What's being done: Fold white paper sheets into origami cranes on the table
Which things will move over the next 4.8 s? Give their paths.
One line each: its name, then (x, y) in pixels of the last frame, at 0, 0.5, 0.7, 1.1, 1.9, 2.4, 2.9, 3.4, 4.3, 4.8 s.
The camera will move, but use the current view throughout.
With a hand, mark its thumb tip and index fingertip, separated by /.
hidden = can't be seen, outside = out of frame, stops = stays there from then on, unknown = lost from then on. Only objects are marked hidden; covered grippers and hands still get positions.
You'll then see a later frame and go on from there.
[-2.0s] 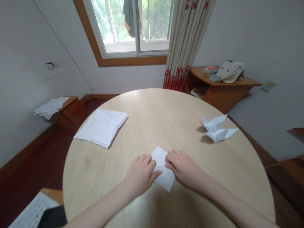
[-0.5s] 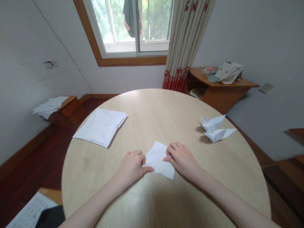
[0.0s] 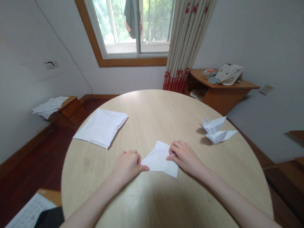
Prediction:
partly folded white origami paper: (160, 159) (160, 159) (161, 159) (162, 158) (159, 152) (157, 153) (161, 158) (162, 162) stops
left hand: (148, 167)/(139, 168) (142, 165)/(140, 158) (139, 164)/(154, 152) (141, 166)/(154, 157) (149, 169)/(154, 154) (157, 173)/(154, 161) (156, 168)/(157, 167) (155, 166)/(156, 169) (159, 166)/(154, 164) (156, 170)/(154, 166)
right hand: (168, 155)/(171, 156) (168, 155)/(172, 154) (171, 152)/(175, 151) (176, 147)/(181, 148) (164, 160)/(156, 155) (163, 164)/(156, 159) (162, 163)/(161, 165) (162, 162)/(162, 165) (163, 160)/(162, 162) (165, 163)/(168, 158)

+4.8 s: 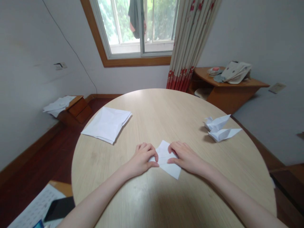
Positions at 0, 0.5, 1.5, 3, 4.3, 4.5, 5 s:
partly folded white origami paper: (165, 159) (167, 158) (164, 157) (159, 161) (162, 161) (160, 159) (156, 155)
left hand: (159, 166)/(157, 162) (156, 164)/(156, 162) (160, 165)/(166, 163) (161, 167)/(158, 153) (162, 168)/(164, 164) (158, 164)/(164, 163) (154, 161)/(158, 161)
right hand: (167, 160)/(170, 155) (175, 158)/(176, 154) (171, 157)/(161, 150) (168, 159)/(162, 161) (167, 158)/(160, 150) (168, 157)/(161, 152) (165, 161)/(160, 154)

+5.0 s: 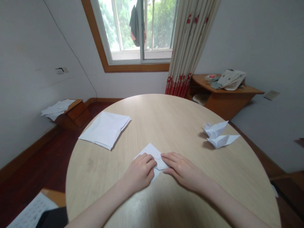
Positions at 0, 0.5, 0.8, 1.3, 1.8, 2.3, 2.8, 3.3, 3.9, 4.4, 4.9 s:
partly folded white origami paper: (155, 162) (156, 168) (157, 169) (157, 168) (157, 168) (157, 168) (158, 168) (159, 167) (160, 161) (158, 161) (157, 161)
left hand: (153, 168)/(157, 168) (159, 169)/(156, 171) (157, 169)/(155, 170) (156, 167)/(153, 170) (157, 168)/(152, 170) (156, 170)/(152, 167) (154, 171)/(155, 167) (155, 171)/(158, 168) (160, 164)/(160, 160) stops
right hand: (164, 168)/(159, 161) (166, 166)/(162, 169) (165, 166)/(161, 169) (163, 165)/(161, 168) (162, 165)/(162, 167) (163, 166)/(162, 167) (164, 168)/(165, 164) (169, 164)/(169, 162) (170, 158)/(162, 156) (174, 159)/(161, 155) (174, 160)/(162, 156)

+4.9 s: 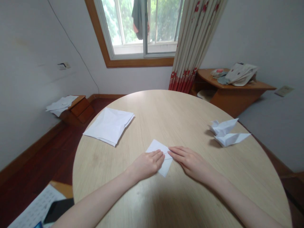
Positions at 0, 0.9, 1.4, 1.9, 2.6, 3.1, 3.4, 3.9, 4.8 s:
left hand: (162, 161)/(164, 157) (160, 157)/(162, 159) (163, 160)/(167, 161) (159, 160)/(167, 158) (158, 154)/(160, 155) (153, 150)/(152, 155) (149, 151)/(153, 139) (155, 157)/(161, 153) (159, 160)/(163, 155)
right hand: (179, 157)/(167, 153) (173, 161)/(167, 157) (179, 157)/(171, 159) (180, 156)/(172, 158) (176, 156)/(165, 150) (169, 163)/(159, 154) (168, 164)/(160, 154) (174, 157)/(164, 150) (168, 177)/(163, 151)

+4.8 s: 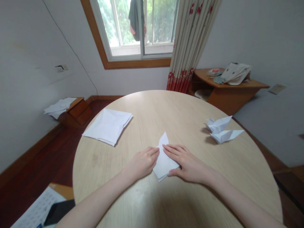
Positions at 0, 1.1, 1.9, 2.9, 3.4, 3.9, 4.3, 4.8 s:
partly folded white origami paper: (164, 158) (163, 160) (164, 164) (167, 165) (168, 165) (166, 163) stops
left hand: (157, 159)/(161, 153) (160, 163)/(162, 155) (156, 157)/(163, 151) (159, 160)/(164, 154) (167, 173)/(168, 163) (166, 169)/(167, 164) (165, 168)/(167, 165) (164, 169)/(165, 164)
right hand: (167, 175)/(161, 149) (169, 159)/(162, 153) (174, 158)/(161, 152) (171, 153)/(164, 142) (172, 154)/(165, 142) (177, 153)/(166, 146) (172, 158)/(166, 160) (168, 160)/(166, 161)

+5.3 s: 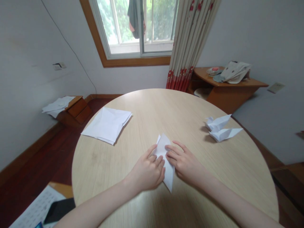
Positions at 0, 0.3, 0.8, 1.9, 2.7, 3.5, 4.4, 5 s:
partly folded white origami paper: (165, 161) (166, 161) (166, 162) (168, 151) (168, 152) (166, 151) stops
left hand: (166, 168)/(164, 162) (166, 169)/(164, 162) (166, 169)/(164, 162) (165, 167)/(167, 156) (162, 159)/(156, 160) (160, 161)/(153, 162) (160, 160)/(153, 157) (155, 160)/(153, 158)
right hand: (173, 159)/(166, 160) (176, 159)/(169, 162) (176, 160)/(171, 164) (171, 160)/(172, 165) (170, 159)/(172, 164) (166, 156)/(168, 159) (165, 153)/(165, 156) (173, 154)/(166, 154)

